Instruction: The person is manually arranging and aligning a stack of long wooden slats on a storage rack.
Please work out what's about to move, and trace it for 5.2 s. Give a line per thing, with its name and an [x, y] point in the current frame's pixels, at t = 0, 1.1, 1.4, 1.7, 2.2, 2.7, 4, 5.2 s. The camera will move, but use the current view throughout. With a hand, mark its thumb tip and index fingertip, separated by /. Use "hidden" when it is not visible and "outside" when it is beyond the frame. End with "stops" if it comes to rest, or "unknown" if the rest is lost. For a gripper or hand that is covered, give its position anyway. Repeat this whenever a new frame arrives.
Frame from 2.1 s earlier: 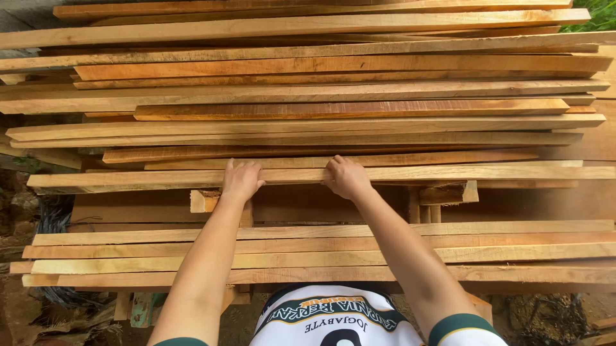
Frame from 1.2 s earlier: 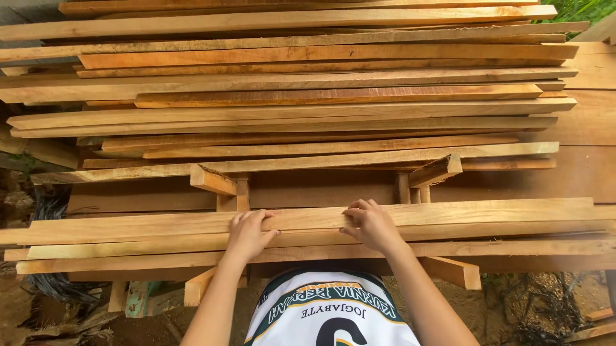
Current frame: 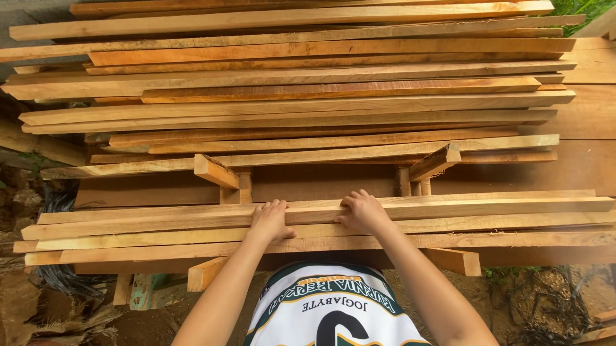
left hand: [294, 234]/[285, 210] [297, 230]/[287, 199] [295, 219]/[289, 202] [292, 216]/[290, 204] [301, 221]/[290, 203] [306, 230]/[292, 200] [307, 256]/[297, 206] [315, 246]/[299, 208]
right hand: [339, 220]/[345, 208] [331, 211]/[334, 195] [332, 212]/[334, 197] [330, 210]/[332, 196] [329, 219]/[336, 208] [332, 222]/[332, 211] [318, 239]/[325, 206] [316, 201]/[332, 205]

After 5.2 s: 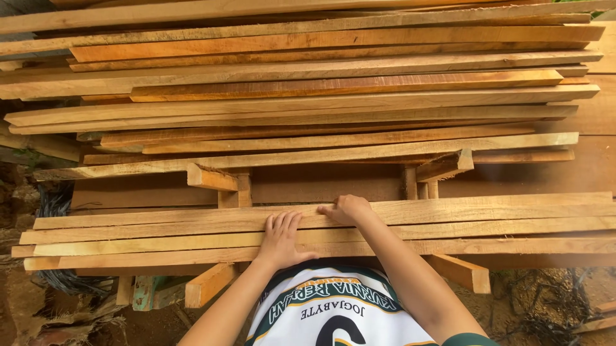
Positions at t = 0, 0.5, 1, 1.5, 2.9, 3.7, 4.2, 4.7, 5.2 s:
long yellowish wooden slat with a dark end: [314, 156] [309, 157] [309, 162] [309, 164] [320, 205] [318, 204] stops
left hand: [319, 257]/[301, 215] [288, 178]/[278, 159] [274, 173]/[271, 160] [277, 174]/[273, 161] [293, 215]/[291, 198] [304, 220]/[290, 199] [304, 223]/[289, 202] [302, 227]/[289, 205] [304, 229]/[290, 206]
right hand: [319, 209]/[337, 211] [336, 174]/[342, 152] [342, 171]/[343, 154] [343, 172]/[343, 156] [366, 214]/[366, 197] [348, 206]/[354, 198] [345, 208]/[352, 200] [345, 212]/[352, 200] [348, 214]/[353, 197]

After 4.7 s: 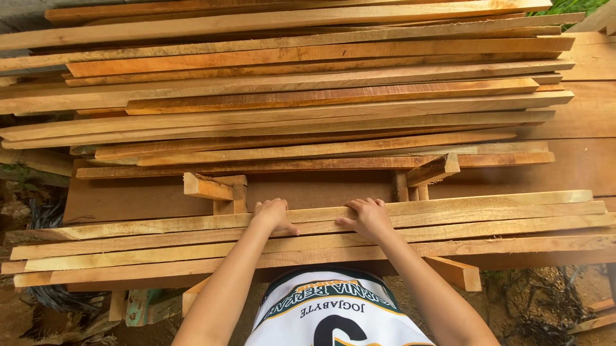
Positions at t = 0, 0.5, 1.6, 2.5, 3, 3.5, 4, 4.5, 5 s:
left hand: [298, 235]/[285, 215] [301, 237]/[286, 215] [299, 234]/[285, 212] [297, 235]/[285, 213] [299, 235]/[286, 214] [300, 233]/[292, 212] [308, 216]/[291, 215] [306, 212]/[291, 216] [308, 236]/[292, 210]
right hand: [340, 220]/[346, 208] [343, 222]/[347, 205] [336, 218]/[339, 208] [338, 224]/[342, 209] [329, 218]/[333, 208] [320, 206]/[335, 215] [319, 207]/[339, 215] [319, 208]/[339, 217] [323, 213]/[332, 209]

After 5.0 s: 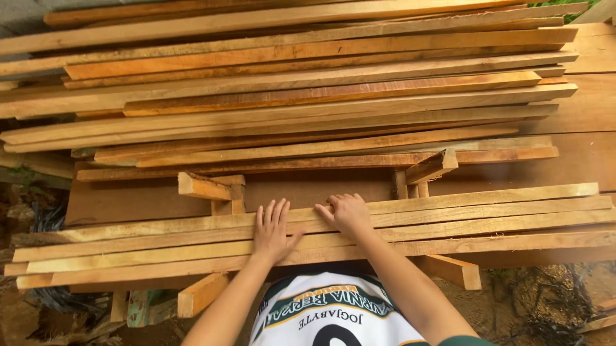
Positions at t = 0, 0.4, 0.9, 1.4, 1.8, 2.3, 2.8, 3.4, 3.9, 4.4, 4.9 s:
left hand: [304, 231]/[288, 205] [302, 228]/[287, 203] [307, 233]/[285, 204] [310, 242]/[288, 202] [298, 265]/[290, 207] [297, 262]/[291, 207] [296, 263]/[291, 208] [295, 260]/[295, 213] [295, 261]/[296, 216] [294, 261]/[296, 218] [299, 261]/[297, 219]
right hand: [319, 208]/[329, 203] [320, 220]/[332, 195] [320, 220]/[329, 200] [319, 218]/[331, 201] [318, 220]/[329, 200] [317, 219]/[329, 202] [315, 225]/[331, 208] [313, 220]/[327, 203] [309, 220]/[326, 204] [307, 222]/[325, 205] [318, 225]/[328, 200]

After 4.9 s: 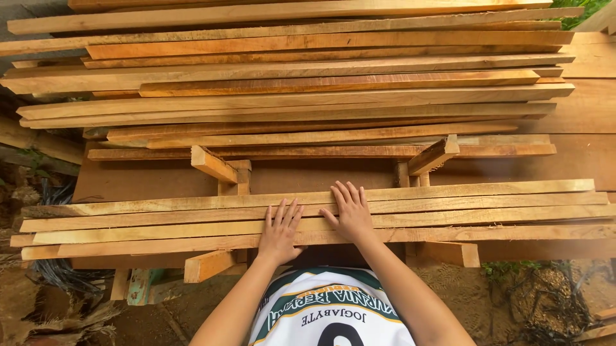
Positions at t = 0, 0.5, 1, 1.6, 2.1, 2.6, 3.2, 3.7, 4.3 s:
long pale tan wooden slat: [314, 210] [314, 210] [314, 210] [310, 212] [309, 210] [308, 207] [311, 193] [311, 196] [309, 191]
long yellowish wooden slat with a dark end: [314, 198] [314, 198] [314, 198] [310, 199] [309, 200] [308, 196] [311, 181] [312, 184] [311, 176]
bundle of long wooden slats: [316, 226] [316, 226] [316, 226] [311, 227] [310, 226] [309, 223] [312, 208] [312, 210] [309, 204]
left hand: [303, 248]/[301, 207] [307, 247]/[299, 219] [260, 253]/[258, 260] [253, 228]/[268, 233] [261, 231]/[266, 237] [255, 224]/[264, 228] [280, 219]/[269, 231] [309, 232]/[304, 184] [297, 231]/[309, 195]
right hand: [322, 212]/[332, 189] [344, 236]/[351, 210] [383, 244]/[378, 246] [388, 231]/[377, 241] [383, 226]/[375, 236] [387, 216]/[378, 228] [371, 216]/[372, 232] [337, 232]/[347, 182] [346, 232]/[336, 189]

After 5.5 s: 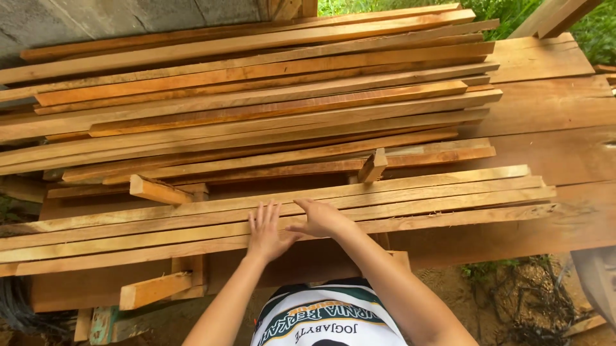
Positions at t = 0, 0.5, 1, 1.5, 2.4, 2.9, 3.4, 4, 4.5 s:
left hand: [301, 238]/[281, 203] [339, 229]/[313, 205] [335, 225]/[310, 201] [333, 225]/[307, 201] [424, 225]/[424, 185] [424, 231]/[420, 187] [424, 230]/[421, 188] [434, 228]/[429, 191] [434, 228]/[428, 191]
right hand: [289, 227]/[296, 201] [391, 216]/[411, 190] [389, 219]/[407, 191] [389, 221]/[408, 194] [537, 211]/[539, 203] [552, 210]/[550, 210] [554, 208]/[548, 206] [547, 206]/[543, 206] [530, 205]/[528, 211]

